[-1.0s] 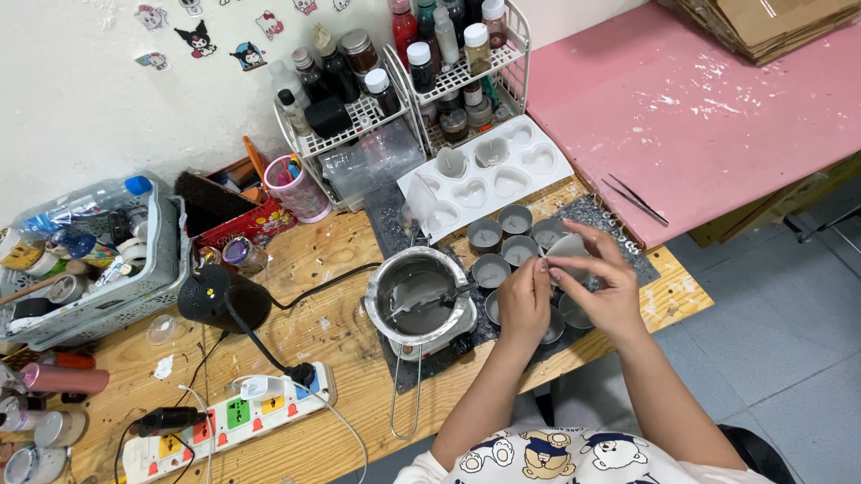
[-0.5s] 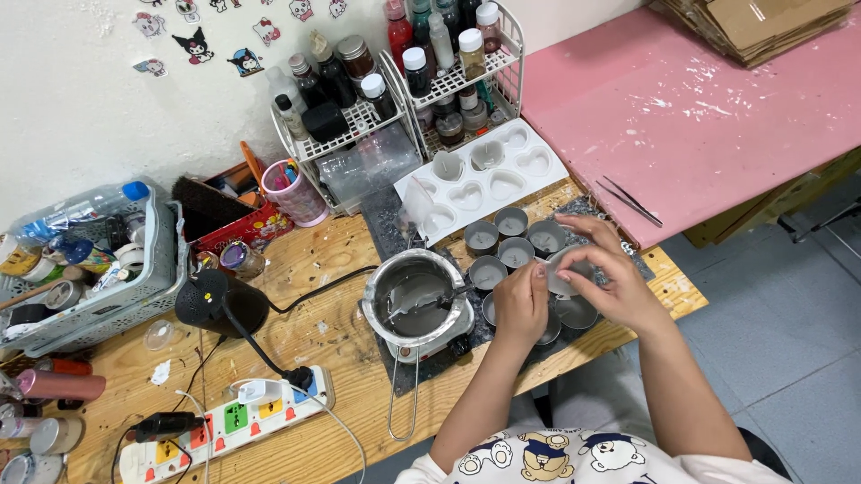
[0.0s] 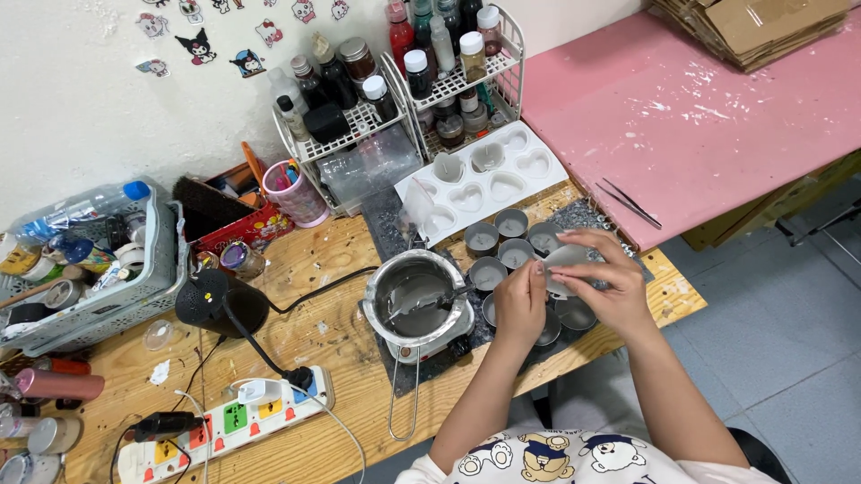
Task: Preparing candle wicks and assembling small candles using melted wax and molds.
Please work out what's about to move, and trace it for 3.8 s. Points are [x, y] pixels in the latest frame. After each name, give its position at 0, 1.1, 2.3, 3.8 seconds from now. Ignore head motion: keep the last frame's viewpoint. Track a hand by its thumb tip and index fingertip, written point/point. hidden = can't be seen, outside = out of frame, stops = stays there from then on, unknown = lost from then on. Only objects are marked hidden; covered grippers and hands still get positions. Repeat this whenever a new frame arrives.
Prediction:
translucent gray silicone mold: [565, 268] [580, 294] [568, 266] [584, 282]
left hand: [539, 263]/[545, 281] [568, 292]/[563, 284] [575, 286]/[559, 298] [591, 315]/[566, 322]
right hand: [559, 283]/[556, 268] [577, 270]/[565, 284] [572, 240]/[561, 257] [595, 237]/[589, 262]

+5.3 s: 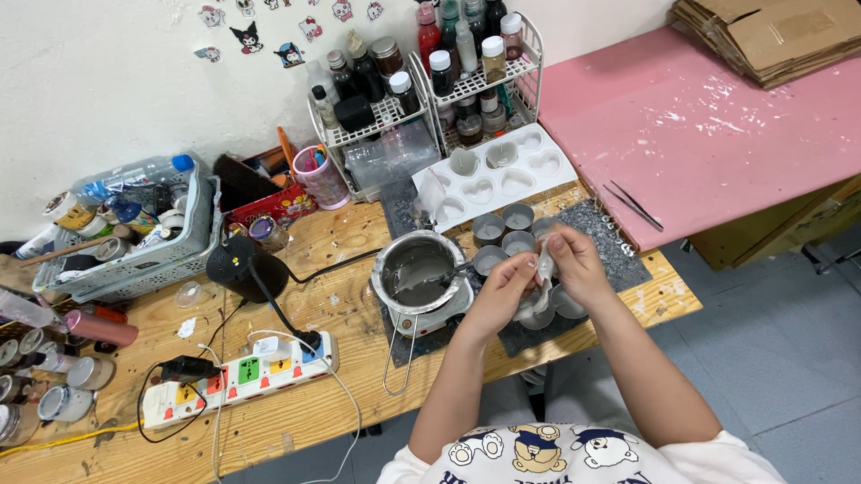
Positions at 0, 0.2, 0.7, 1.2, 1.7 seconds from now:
left hand: [533, 262]/[544, 274] [531, 264]/[542, 269] [531, 264]/[530, 268] [529, 264]/[539, 273] [525, 262]/[519, 268]
right hand: [556, 238]/[541, 250] [553, 243]/[544, 247] [534, 244]/[540, 249] [545, 247]/[544, 248] [553, 251]/[547, 256]

